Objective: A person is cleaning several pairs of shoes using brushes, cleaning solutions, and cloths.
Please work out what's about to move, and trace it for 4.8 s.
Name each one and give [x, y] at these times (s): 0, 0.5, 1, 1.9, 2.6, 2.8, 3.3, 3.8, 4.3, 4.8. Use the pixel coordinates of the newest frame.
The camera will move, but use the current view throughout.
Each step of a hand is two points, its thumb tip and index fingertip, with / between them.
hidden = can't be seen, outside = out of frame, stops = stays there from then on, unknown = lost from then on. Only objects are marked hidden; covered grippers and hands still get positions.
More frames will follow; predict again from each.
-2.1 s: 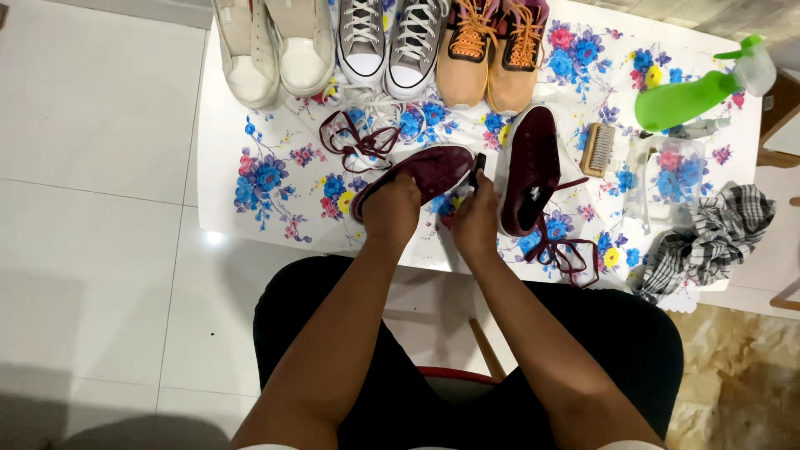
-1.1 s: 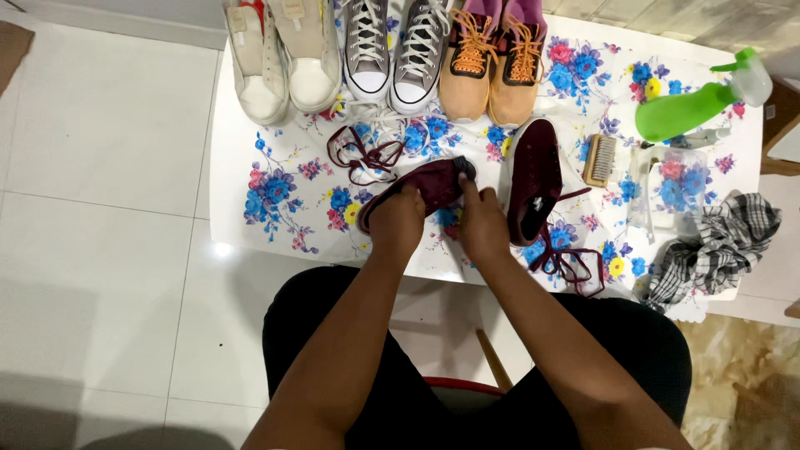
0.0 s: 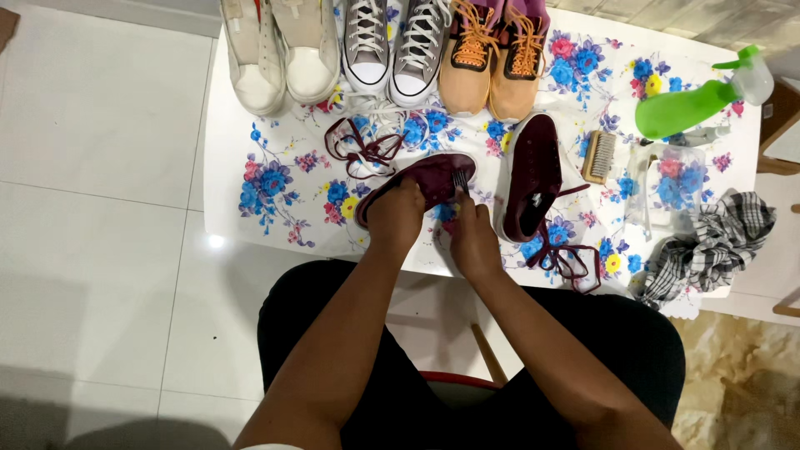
small black brush: [461, 189] [464, 183] [464, 168] [475, 174] [473, 170] [462, 172] [465, 165] [464, 150] [467, 172] [461, 176]
right hand: [462, 226]/[460, 194] [465, 221]/[463, 190] [469, 197]/[462, 170] [481, 207]/[477, 176] [478, 206]/[475, 173] [466, 208]/[462, 174] [469, 201]/[463, 167] [474, 175]/[468, 149] [475, 199]/[466, 172] [466, 208]/[463, 177]

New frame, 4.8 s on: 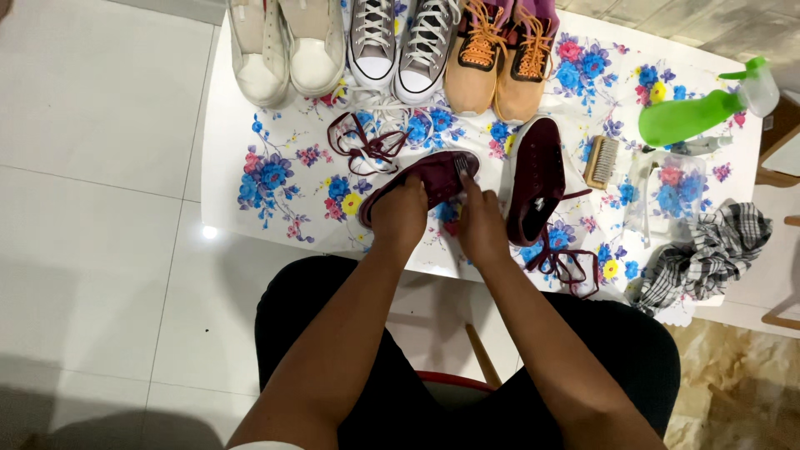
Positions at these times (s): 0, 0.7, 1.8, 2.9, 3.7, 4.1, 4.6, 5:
small black brush: [464, 175] [469, 182] [474, 176] [485, 206] [457, 183] [472, 173] [429, 189] [445, 183]
right hand: [468, 208]/[466, 176] [472, 217]/[471, 184] [474, 210]/[476, 178] [484, 228]/[493, 202] [462, 210]/[460, 185] [476, 199]/[477, 178] [445, 214]/[435, 191] [453, 213]/[449, 186]

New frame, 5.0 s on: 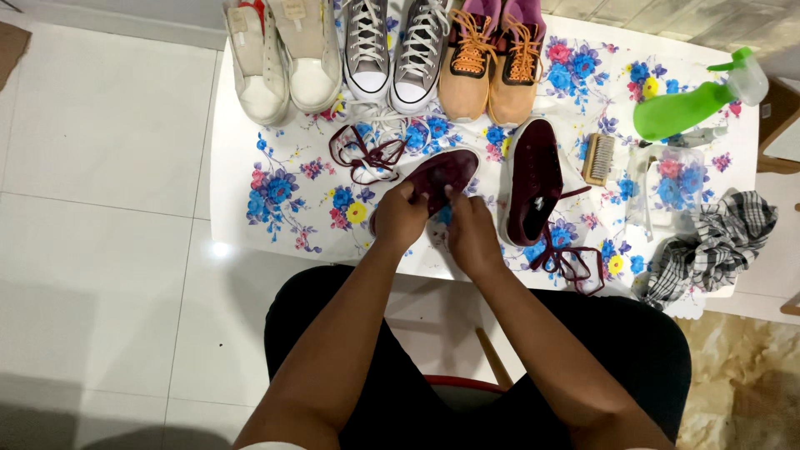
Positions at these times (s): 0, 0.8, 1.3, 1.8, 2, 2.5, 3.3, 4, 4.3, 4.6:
maroon sneaker: [429, 185] [436, 186] [459, 190] [496, 200] [528, 205] [528, 205] [425, 186] [398, 204] [439, 206] [405, 204]
small black brush: [445, 188] [486, 205] [486, 225] stops
black and white checked cloth: [712, 246] [712, 246] [712, 246] [722, 250] [703, 247] [721, 292] [481, 259] [436, 184] [388, 199] [426, 183]
left hand: [423, 197]/[422, 208] [425, 192]/[422, 206] [429, 184]/[413, 204] [467, 216]/[461, 221] [539, 260]/[529, 270] [695, 309]/[679, 292] [404, 176]/[420, 186] [427, 215]/[437, 225] [436, 229]/[441, 225] [431, 227]/[431, 227]
right hand: [455, 216]/[449, 189] [482, 222]/[492, 214] [527, 256]/[527, 258] [714, 271]/[771, 266] [686, 267]/[749, 250] [783, 327]/outside [482, 257]/[486, 240] [435, 224]/[407, 187] [403, 252]/[365, 236] [434, 234]/[412, 206]

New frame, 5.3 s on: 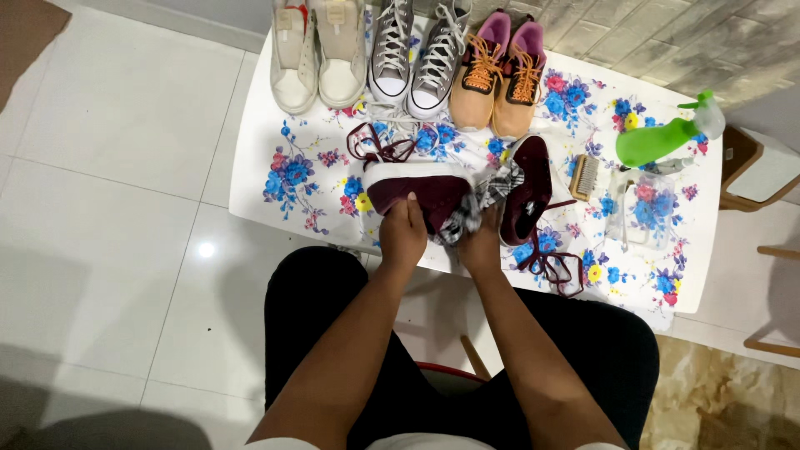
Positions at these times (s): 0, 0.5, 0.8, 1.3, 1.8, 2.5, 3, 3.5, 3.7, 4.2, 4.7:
maroon sneaker: [419, 194] [396, 189] [394, 184] [397, 184] [399, 190] [406, 178] [407, 178] [454, 182] [459, 189] [461, 190] [453, 197]
small black brush: [483, 227] [483, 227] [483, 227] [483, 227] [483, 227] [483, 227] [483, 227] [483, 227] [483, 227] [510, 264] [591, 235]
black and white checked cloth: [478, 204] [449, 179] [446, 181] [445, 181] [462, 168] [461, 259] [720, 321] [697, 293] stops
left hand: [409, 195]/[416, 222] [422, 194]/[403, 199] [403, 180]/[403, 198] [398, 177]/[401, 195] [393, 181]/[402, 201] [402, 169]/[397, 178] [402, 203]/[405, 200] [467, 192]/[464, 191] [473, 200]/[467, 208] [477, 211]/[467, 208] [461, 282]/[500, 245]
right hand: [467, 229]/[483, 206] [430, 226]/[437, 183] [414, 235]/[416, 196] [421, 237]/[433, 197] [452, 206]/[453, 173] [482, 278]/[482, 249] [733, 329]/[749, 333] [588, 280]/[580, 282] [490, 263]/[498, 270] [520, 299]/[520, 309] [580, 257]/[580, 255]

